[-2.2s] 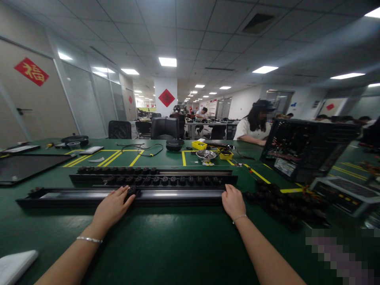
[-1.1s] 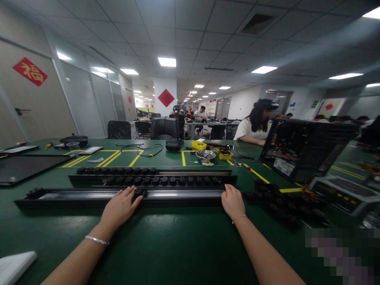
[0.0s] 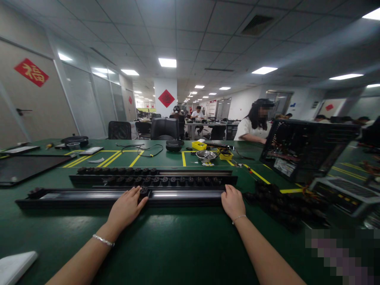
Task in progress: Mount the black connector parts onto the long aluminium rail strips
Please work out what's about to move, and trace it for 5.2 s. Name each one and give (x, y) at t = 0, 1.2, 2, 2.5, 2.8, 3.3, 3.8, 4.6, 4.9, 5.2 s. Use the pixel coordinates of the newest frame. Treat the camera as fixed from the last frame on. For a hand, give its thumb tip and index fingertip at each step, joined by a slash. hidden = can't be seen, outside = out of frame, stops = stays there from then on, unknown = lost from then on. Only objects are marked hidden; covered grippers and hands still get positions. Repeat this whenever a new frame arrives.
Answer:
black round connector part: (145, 192) (149, 192) (152, 192) (153, 191) (154, 191) (157, 192) (159, 192) (163, 192) stops
left hand: (147, 199)/(143, 190) (152, 199)/(147, 190) (155, 200)/(149, 189) (157, 200)/(151, 189) (158, 200)/(151, 188) (161, 200)/(154, 189) (163, 201)/(156, 189) (167, 201)/(160, 189) stops

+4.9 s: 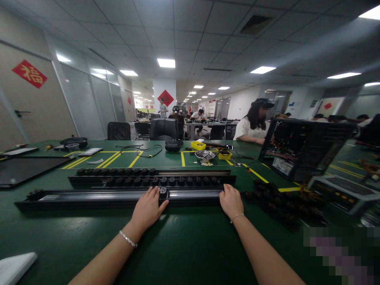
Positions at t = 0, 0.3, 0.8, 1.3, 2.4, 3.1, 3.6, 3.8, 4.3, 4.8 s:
black round connector part: (163, 192) (164, 192) (165, 192) (167, 192) (171, 191) (174, 191) (175, 192) (176, 192) (178, 191) (179, 192)
left hand: (168, 201)/(160, 190) (169, 201)/(161, 189) (170, 202)/(162, 189) (172, 202)/(163, 189) (176, 202)/(168, 189) unknown

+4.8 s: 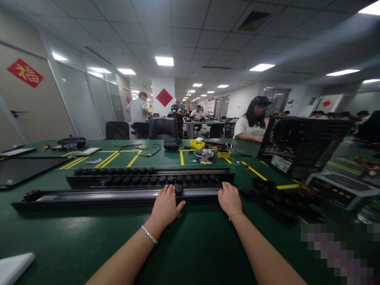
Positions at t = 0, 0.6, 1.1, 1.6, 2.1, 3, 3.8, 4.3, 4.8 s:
black round connector part: (178, 190) (181, 190) (182, 190) (184, 189) (185, 189) (188, 190) (190, 189) (192, 189) (193, 189)
left hand: (184, 201)/(174, 187) (186, 201)/(176, 187) (188, 201)/(178, 187) (189, 201)/(180, 187) (191, 201)/(181, 187) (194, 201)/(184, 187) (195, 200)/(186, 187) (196, 201)/(187, 187) (199, 201)/(189, 187)

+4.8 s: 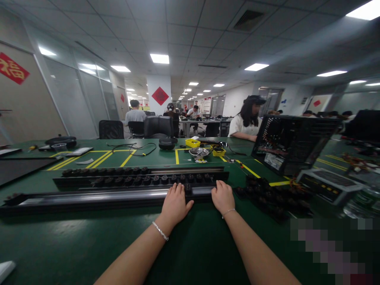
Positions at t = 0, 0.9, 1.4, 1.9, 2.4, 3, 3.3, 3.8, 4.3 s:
black round connector part: (188, 188) (191, 189) (194, 188) (196, 188) (198, 188) (200, 188) (202, 188) (206, 188) (211, 187)
left hand: (193, 200)/(183, 186) (196, 200)/(187, 186) (198, 200)/(189, 185) (200, 201)/(192, 185) (202, 201)/(194, 185) (205, 200)/(195, 185) (206, 201)/(197, 185) (210, 201)/(201, 185) (212, 201)/(205, 186)

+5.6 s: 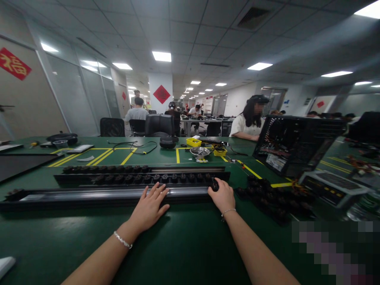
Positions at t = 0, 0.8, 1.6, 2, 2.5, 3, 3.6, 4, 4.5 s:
black round connector part: (214, 185) (217, 184) (220, 185) (221, 185) (221, 185) (224, 186) (227, 186) (229, 186) (235, 187)
left hand: (168, 205)/(170, 189) (127, 195)/(127, 185) stops
right hand: (211, 187)/(215, 179) (216, 188)/(218, 177) (216, 187)/(221, 181) (217, 187)/(222, 180) (218, 187)/(222, 180) (220, 187)/(222, 180) (222, 187)/(224, 181) (226, 187)/(228, 181) (233, 189)/(233, 182)

